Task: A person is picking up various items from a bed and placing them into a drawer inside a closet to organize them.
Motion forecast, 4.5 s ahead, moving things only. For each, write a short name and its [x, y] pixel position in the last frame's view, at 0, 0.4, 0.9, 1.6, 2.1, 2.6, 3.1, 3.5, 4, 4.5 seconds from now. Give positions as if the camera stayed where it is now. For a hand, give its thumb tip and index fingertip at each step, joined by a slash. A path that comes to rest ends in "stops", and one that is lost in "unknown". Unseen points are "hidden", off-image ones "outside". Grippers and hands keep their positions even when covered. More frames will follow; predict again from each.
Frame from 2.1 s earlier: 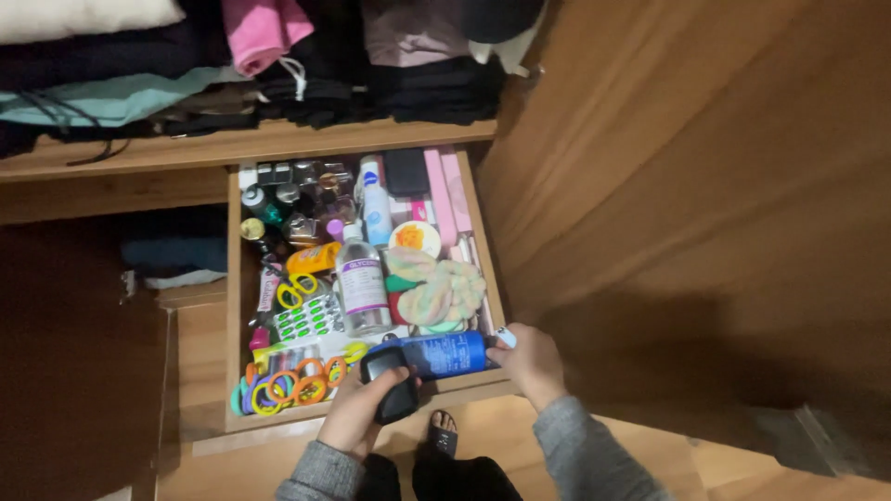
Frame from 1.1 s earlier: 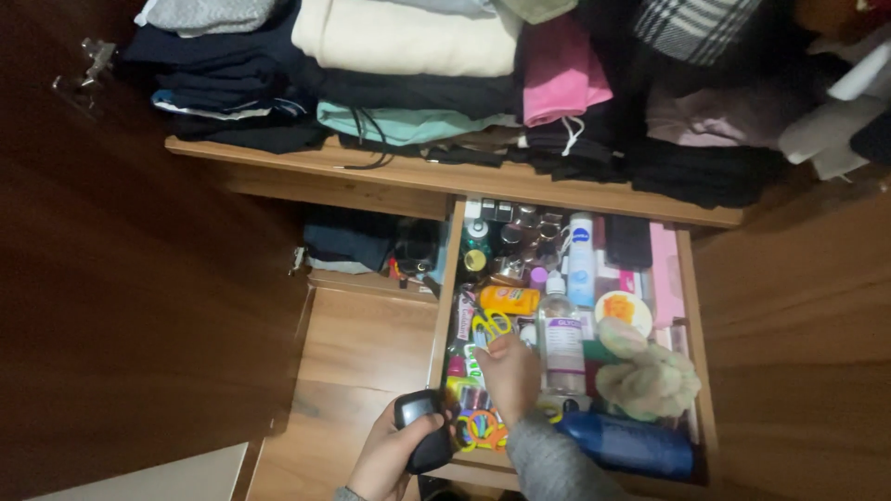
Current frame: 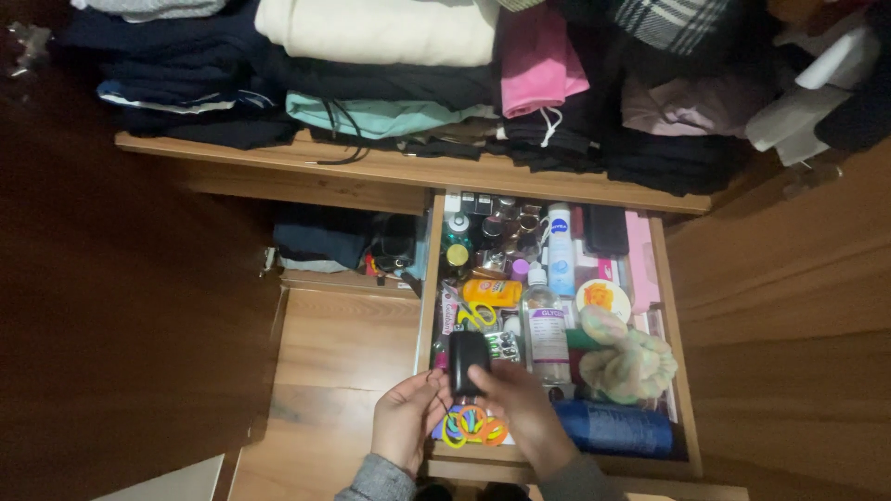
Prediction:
small black case: [469, 362] [474, 331] [480, 333] [489, 335] stops
thin black hair tie: [441, 399] [437, 418] [438, 416] [533, 406] [622, 470] outside outside outside outside hidden
wooden drawer of toiletries: [554, 331] [554, 331] [554, 331] [554, 331] [554, 331] [554, 331] [554, 331] [554, 331] [550, 331] [548, 304]
left hand: [438, 382]/[442, 372] [432, 394]/[439, 385] [438, 386]/[447, 372] [525, 396]/[529, 393] [620, 471]/[624, 469] outside outside outside/[534, 483] outside [548, 471]/[532, 446]
right hand: [470, 374]/[458, 375] [473, 333]/[480, 344] [483, 335]/[508, 315] [546, 400]/[545, 400] [628, 458]/[624, 450] outside outside outside outside [659, 496]/outside

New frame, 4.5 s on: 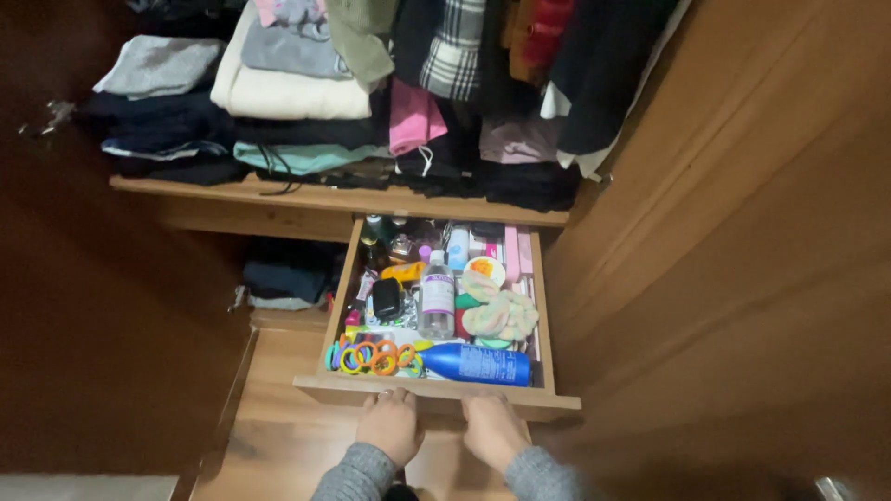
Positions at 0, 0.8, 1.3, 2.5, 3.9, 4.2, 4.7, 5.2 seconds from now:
wooden drawer of toiletries: [440, 299] [443, 261] [446, 249] [429, 227] [462, 241] stops
left hand: [420, 426]/[410, 407] [420, 331]/[420, 313] [388, 309]/[387, 277] [391, 265]/[392, 225] [94, 272]/[121, 247] outside outside [652, 113]/[688, 73]
right hand: [492, 428]/[475, 433] [468, 342]/[465, 332] [471, 303]/[461, 298] [463, 244]/[461, 246] [580, 285]/[567, 288] unknown

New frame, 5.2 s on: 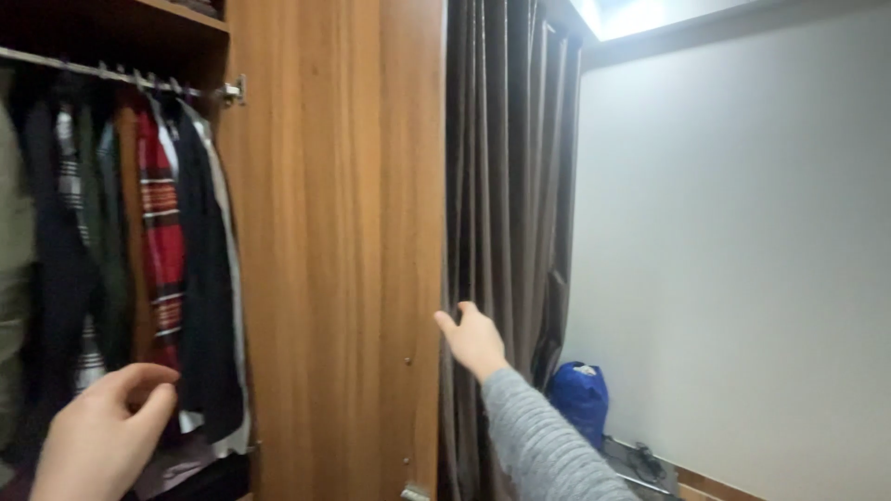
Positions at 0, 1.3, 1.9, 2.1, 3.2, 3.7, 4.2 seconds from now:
right wooden closet door: [341, 250] [295, 302] [117, 278] [93, 291] outside stops
left hand: [165, 394]/[177, 385] [285, 364]/[275, 385] outside outside unknown
right hand: [438, 314]/[464, 305] [300, 411]/[308, 411] outside outside unknown

